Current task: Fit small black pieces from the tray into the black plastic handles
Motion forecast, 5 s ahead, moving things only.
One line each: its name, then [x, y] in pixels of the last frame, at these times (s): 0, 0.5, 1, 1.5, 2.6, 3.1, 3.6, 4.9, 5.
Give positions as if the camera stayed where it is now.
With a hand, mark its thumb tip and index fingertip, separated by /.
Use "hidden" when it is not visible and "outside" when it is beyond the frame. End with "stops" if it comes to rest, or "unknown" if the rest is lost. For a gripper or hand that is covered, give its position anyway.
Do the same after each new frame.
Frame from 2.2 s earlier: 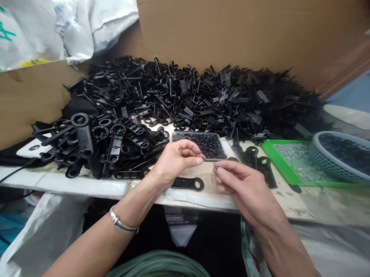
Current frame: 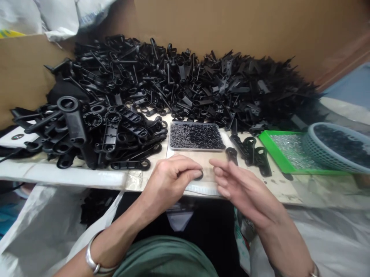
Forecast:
black plastic handle with ring end: [193, 174] hidden hidden hidden hidden [184, 175] [182, 179] [183, 174] [182, 174]
left hand: [200, 172]/[205, 171] [206, 178]/[211, 178] [209, 179]/[214, 180] [209, 181]/[216, 182] [197, 176]/[202, 182] [176, 177]/[182, 174] [176, 177]/[178, 179] [178, 178]/[184, 175] [178, 179]/[184, 175]
right hand: [227, 163]/[213, 162] [225, 175]/[221, 172] [221, 178]/[218, 175] [214, 180]/[215, 177] [201, 175]/[198, 175] [210, 177]/[208, 177] [218, 208]/[218, 204] [199, 179]/[195, 180] [199, 179]/[196, 180]

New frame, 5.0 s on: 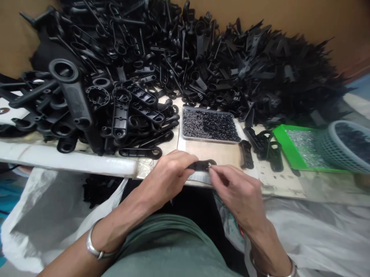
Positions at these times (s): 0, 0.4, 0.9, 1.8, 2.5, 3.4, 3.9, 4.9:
black plastic handle with ring end: [199, 165] [201, 164] [208, 165] [212, 164] [205, 165] stops
left hand: [192, 170]/[200, 166] [193, 169]/[197, 168] [206, 161]/[208, 165] [206, 158]/[210, 166] [196, 169]/[206, 164] stops
right hand: [216, 171]/[211, 172] [220, 171]/[215, 173] [221, 171]/[219, 174] [221, 171]/[218, 173] [224, 169]/[220, 172] [218, 172]/[213, 175] [218, 171]/[214, 175] [212, 171]/[210, 174]

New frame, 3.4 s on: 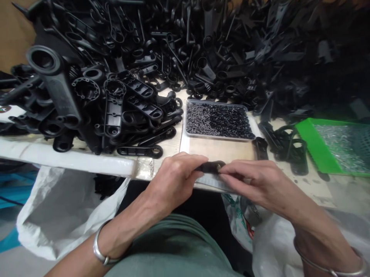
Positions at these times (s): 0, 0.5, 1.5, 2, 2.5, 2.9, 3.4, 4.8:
black plastic handle with ring end: [207, 167] [206, 167] [207, 165] [207, 166] [210, 165] [211, 164] [209, 164] [283, 142]
left hand: [199, 171]/[209, 167] [200, 171]/[209, 165] [201, 171]/[209, 168] [204, 171]/[210, 169] [197, 168]/[210, 168] [199, 169]/[212, 171] [194, 170]/[215, 172] [199, 174]/[222, 163]
right hand: [225, 176]/[219, 178] [226, 174]/[221, 178] [219, 174]/[216, 177] [218, 167]/[222, 180] [233, 174]/[225, 179] [227, 167]/[222, 175] [230, 168]/[232, 184] [309, 127]/[289, 117]

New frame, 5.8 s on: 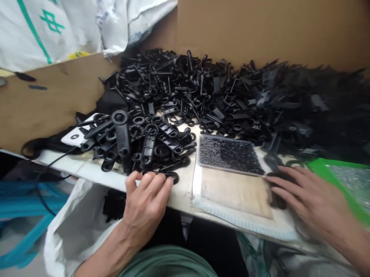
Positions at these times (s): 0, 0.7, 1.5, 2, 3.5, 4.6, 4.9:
black plastic handle with ring end: [277, 192] [282, 184] [179, 133] [226, 154] [220, 191] stops
left hand: [168, 183]/[174, 180] [160, 178]/[167, 174] [146, 174]/[153, 166] [157, 153]/[162, 145] [212, 196]/[216, 195] [206, 197]/[215, 195] [208, 197]/[215, 195]
right hand: [280, 189]/[270, 179] [278, 195]/[268, 181] [185, 142]/[182, 131] [237, 166]/[241, 153] [222, 160]/[220, 161] [241, 203]/[247, 215] [241, 204]/[246, 217]

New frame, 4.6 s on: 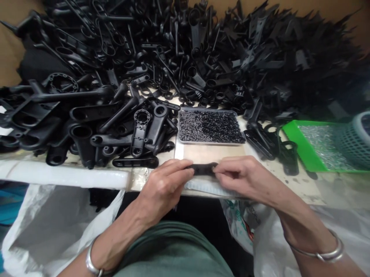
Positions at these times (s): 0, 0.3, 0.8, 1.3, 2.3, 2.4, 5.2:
left hand: [187, 176]/[196, 173] [189, 176]/[196, 173] [188, 175]/[197, 174] [190, 165]/[200, 168] [204, 130]/[206, 135] [208, 131]/[212, 135] [233, 168]/[229, 158]
right hand: [222, 175]/[227, 186] [222, 176]/[227, 188] [218, 175]/[217, 188] [228, 132]/[227, 135] [232, 140]/[224, 137] [229, 142]/[222, 139] unknown

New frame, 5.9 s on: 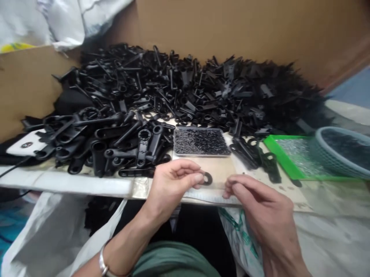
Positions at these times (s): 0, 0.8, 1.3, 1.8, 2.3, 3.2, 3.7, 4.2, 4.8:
left hand: [206, 176]/[201, 169] [193, 142]/[201, 141] [200, 146]/[208, 144] [196, 142]/[196, 139] [196, 143]/[195, 138] [195, 141]/[193, 138] [204, 148]/[198, 146] [207, 155]/[201, 151] [209, 158]/[206, 155]
right hand: [232, 187]/[230, 180] [224, 167]/[224, 162] [201, 141]/[202, 139] [197, 141]/[197, 137] [196, 142]/[199, 138] [204, 146]/[200, 142] [211, 156]/[207, 152] [211, 160]/[205, 156] [210, 160]/[206, 159]

